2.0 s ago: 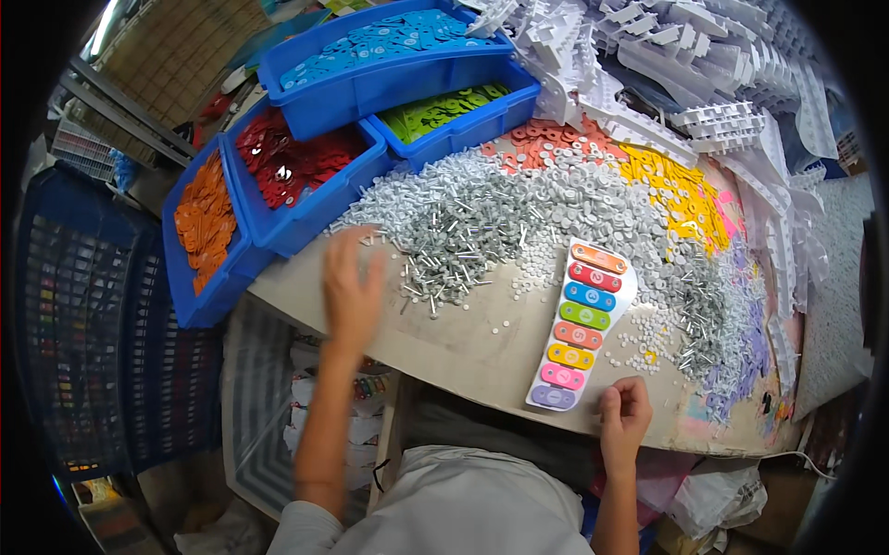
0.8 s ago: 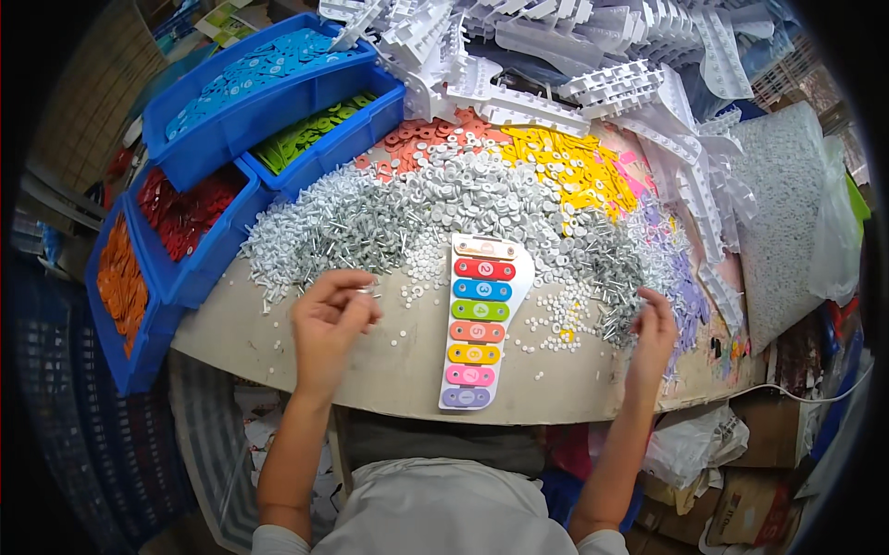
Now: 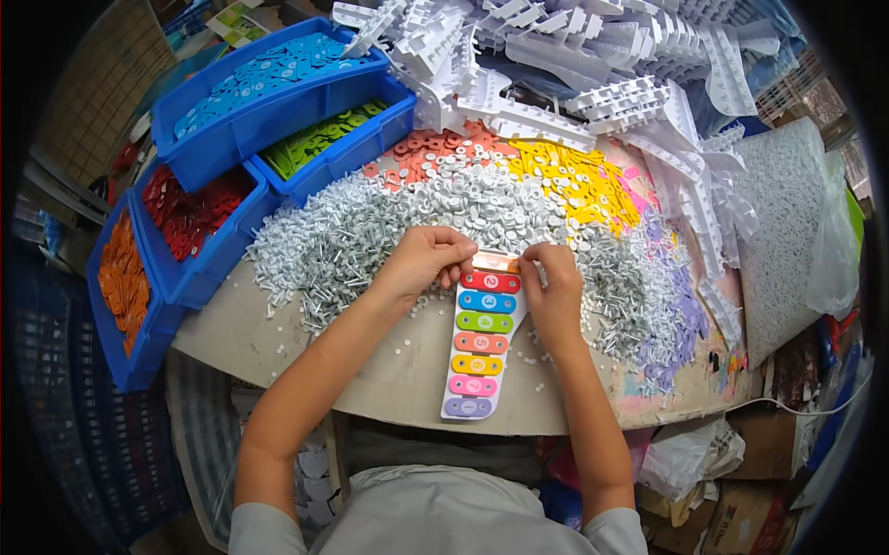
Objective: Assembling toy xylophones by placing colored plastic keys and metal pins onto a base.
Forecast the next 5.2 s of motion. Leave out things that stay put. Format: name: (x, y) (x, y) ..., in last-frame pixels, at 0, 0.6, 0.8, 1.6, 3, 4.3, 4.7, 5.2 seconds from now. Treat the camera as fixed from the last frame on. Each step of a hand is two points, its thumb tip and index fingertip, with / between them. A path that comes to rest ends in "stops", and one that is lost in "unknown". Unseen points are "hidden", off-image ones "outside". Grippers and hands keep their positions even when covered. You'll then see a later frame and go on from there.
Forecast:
left hand: (473, 246)/(473, 254) (476, 248)/(462, 254) (484, 254)/(464, 266) (278, 305)/(276, 303) (460, 273)/(465, 274) (268, 309)/(258, 311) (262, 313)/(259, 316) (454, 295)/(457, 300)
right hand: (526, 261)/(529, 259) (518, 263)/(528, 261) (517, 262)/(531, 271) (653, 373)/(657, 372) (517, 276)/(519, 281) (648, 386)/(652, 383) (644, 378)/(645, 377) (522, 305)/(527, 301)

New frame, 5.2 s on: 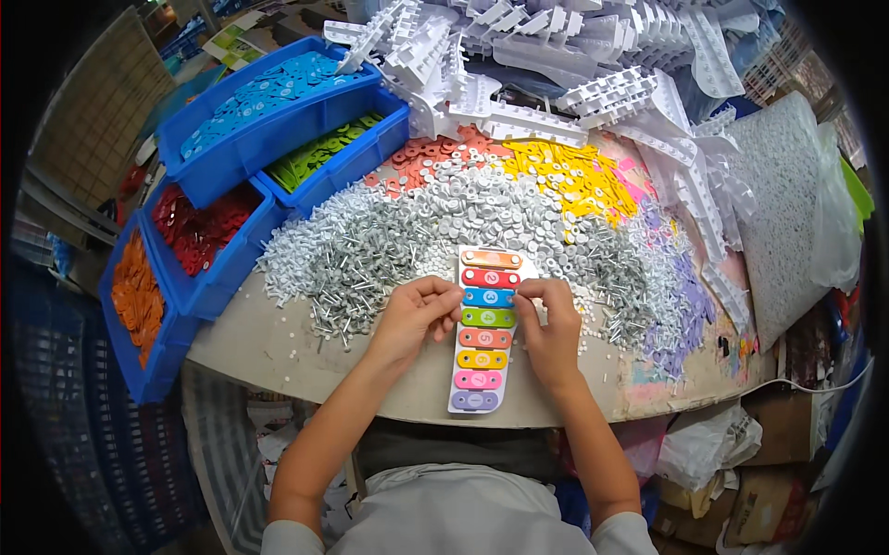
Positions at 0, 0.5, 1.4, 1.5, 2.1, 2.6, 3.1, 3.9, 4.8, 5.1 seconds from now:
small white plastic pin: hidden hidden hidden hidden hidden hidden (431, 326) hidden (466, 315) (466, 315)
small white plastic pin: hidden hidden hidden hidden hidden (547, 328) (505, 315) hidden (505, 317) (505, 317)
left hand: (456, 293)/(460, 297) (471, 288)/(471, 291) (486, 288)/(474, 262) (461, 295)/(443, 268) (296, 294)/(292, 296) (297, 298)/(295, 289) (427, 328)/(437, 315) (476, 309)/(474, 300) (296, 308)/(297, 299) (297, 308)/(296, 301)
right hand: (523, 298)/(528, 295) (515, 298)/(521, 296) (515, 294)/(533, 265) (544, 292)/(563, 264) (648, 363)/(651, 362) (560, 335)/(561, 327) (511, 322)/(517, 319) (504, 316)/(514, 330) (655, 360)/(658, 355) (653, 354)/(658, 354)

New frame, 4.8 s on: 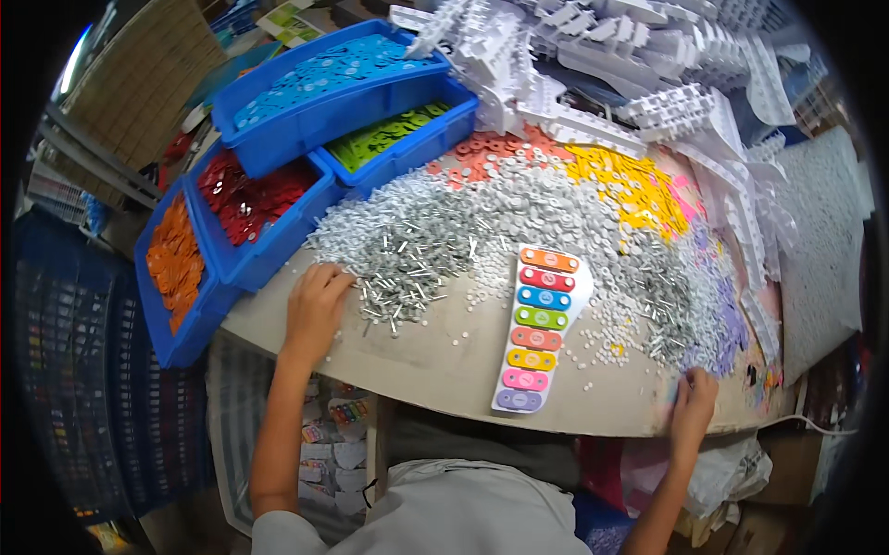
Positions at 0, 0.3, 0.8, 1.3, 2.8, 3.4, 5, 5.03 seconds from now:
left hand: (347, 289)/(350, 280) (348, 289)/(348, 282) (330, 293)/(329, 288) (436, 351)/(436, 345) (523, 331)/(515, 321) (547, 339)/(541, 306) (473, 336)/(471, 329) (481, 333)/(481, 328)
right hand: (689, 382)/(692, 378) (688, 376)/(692, 377) (693, 381)/(697, 378) (683, 387)/(687, 387) (559, 348)/(568, 343) (554, 339)/(552, 355) (608, 361)/(611, 358) (593, 356)/(596, 353)

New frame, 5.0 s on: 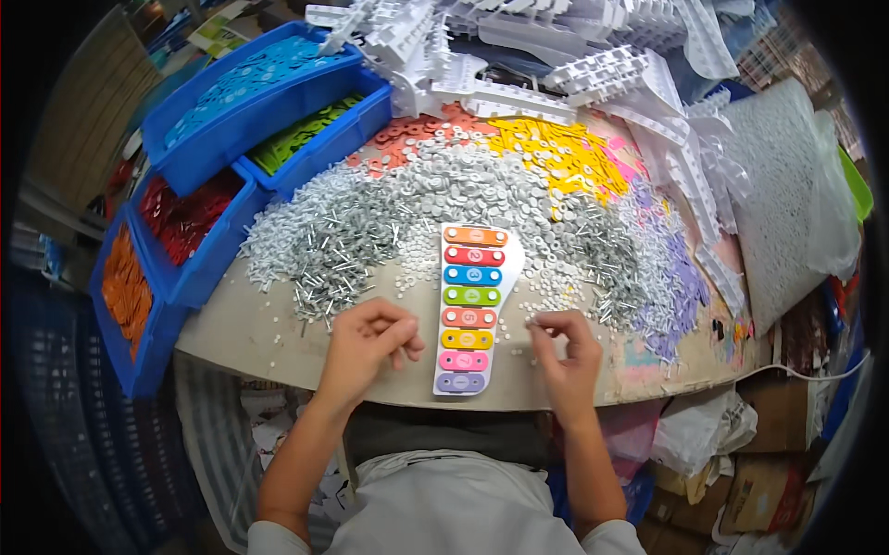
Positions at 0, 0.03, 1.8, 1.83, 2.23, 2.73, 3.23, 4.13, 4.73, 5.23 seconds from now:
left hand: (397, 324)/(395, 317) (405, 319)/(405, 314) (319, 355)/(323, 355) (320, 353)/(324, 353) (259, 292)/(256, 290) (256, 279)/(254, 278) (251, 283)/(252, 283) (323, 307)/(322, 302) (441, 359)/(445, 357) (450, 363)/(437, 343)
right hand: (546, 330)/(548, 326) (529, 327)/(531, 323) (664, 382)/(671, 375) (668, 388)/(673, 382) (645, 365)/(646, 364) (510, 367)/(506, 364) (481, 360)/(485, 361) (479, 359)/(496, 344) (478, 359)/(489, 367) (476, 360)/(484, 371)

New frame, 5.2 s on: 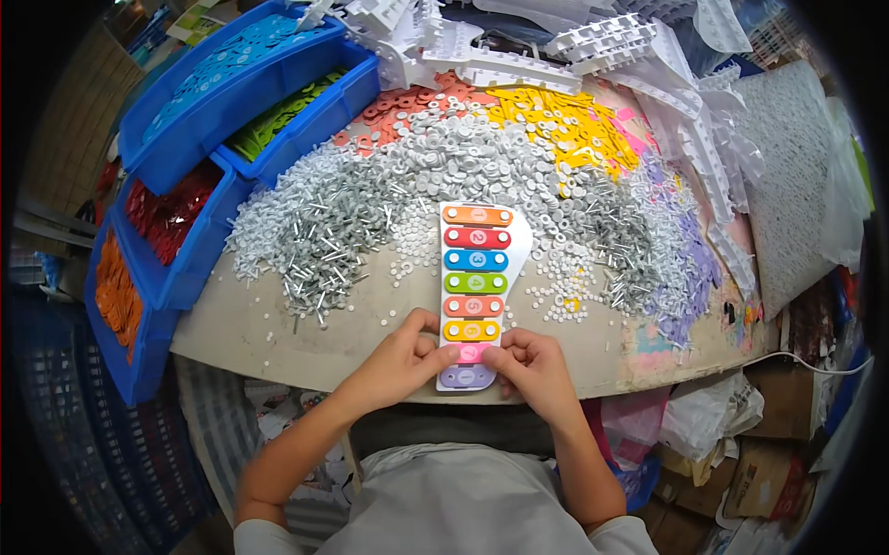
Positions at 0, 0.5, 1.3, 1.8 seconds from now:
left hand: (457, 354)/(442, 332) (449, 353)/(438, 336) (265, 334)/(265, 330) (264, 279)/(261, 270)
right hand: (485, 351)/(493, 361) (467, 347)/(478, 355) (670, 336)/(673, 333) (546, 349)/(547, 354)

